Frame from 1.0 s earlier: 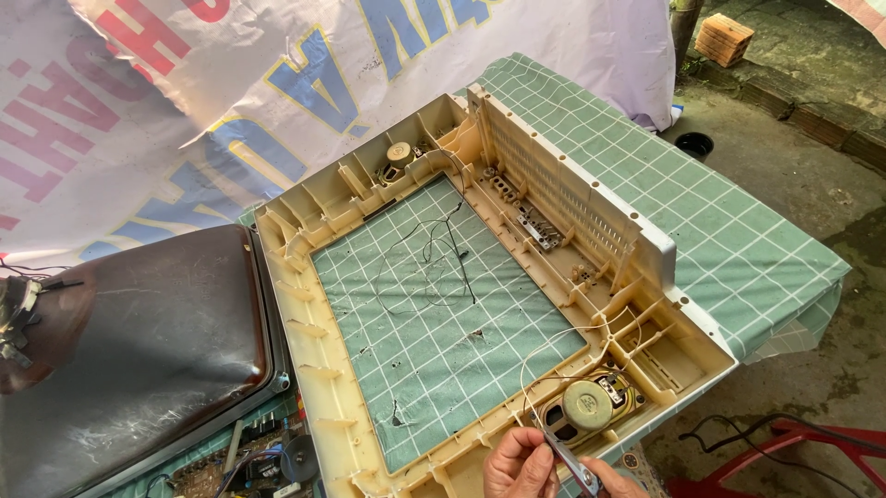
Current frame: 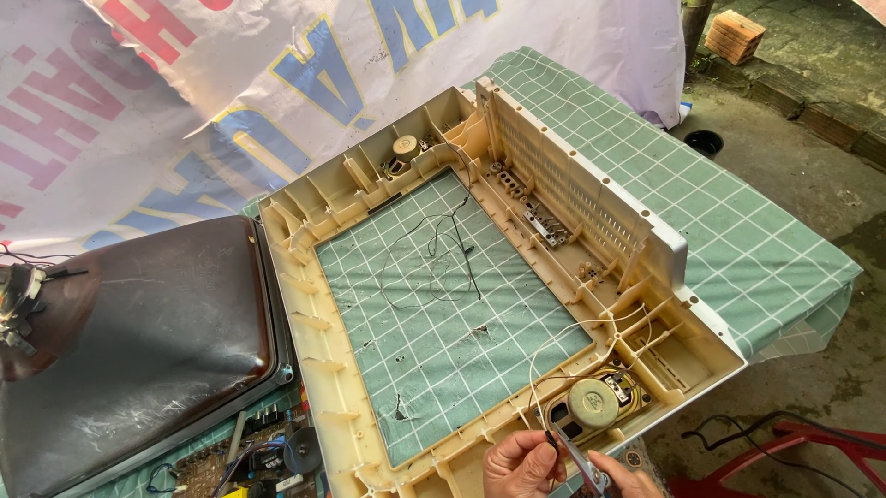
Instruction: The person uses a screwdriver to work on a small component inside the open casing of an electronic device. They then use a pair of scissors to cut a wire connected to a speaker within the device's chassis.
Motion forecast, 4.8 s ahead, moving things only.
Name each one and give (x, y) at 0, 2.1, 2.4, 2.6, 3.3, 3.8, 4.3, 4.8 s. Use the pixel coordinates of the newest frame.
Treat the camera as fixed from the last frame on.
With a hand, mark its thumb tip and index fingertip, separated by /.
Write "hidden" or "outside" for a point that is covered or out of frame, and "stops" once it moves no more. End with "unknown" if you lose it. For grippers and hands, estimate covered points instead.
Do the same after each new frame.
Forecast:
left hand: (550, 448)/(552, 434) (559, 448)/(559, 439) (559, 447)/(561, 442) stops

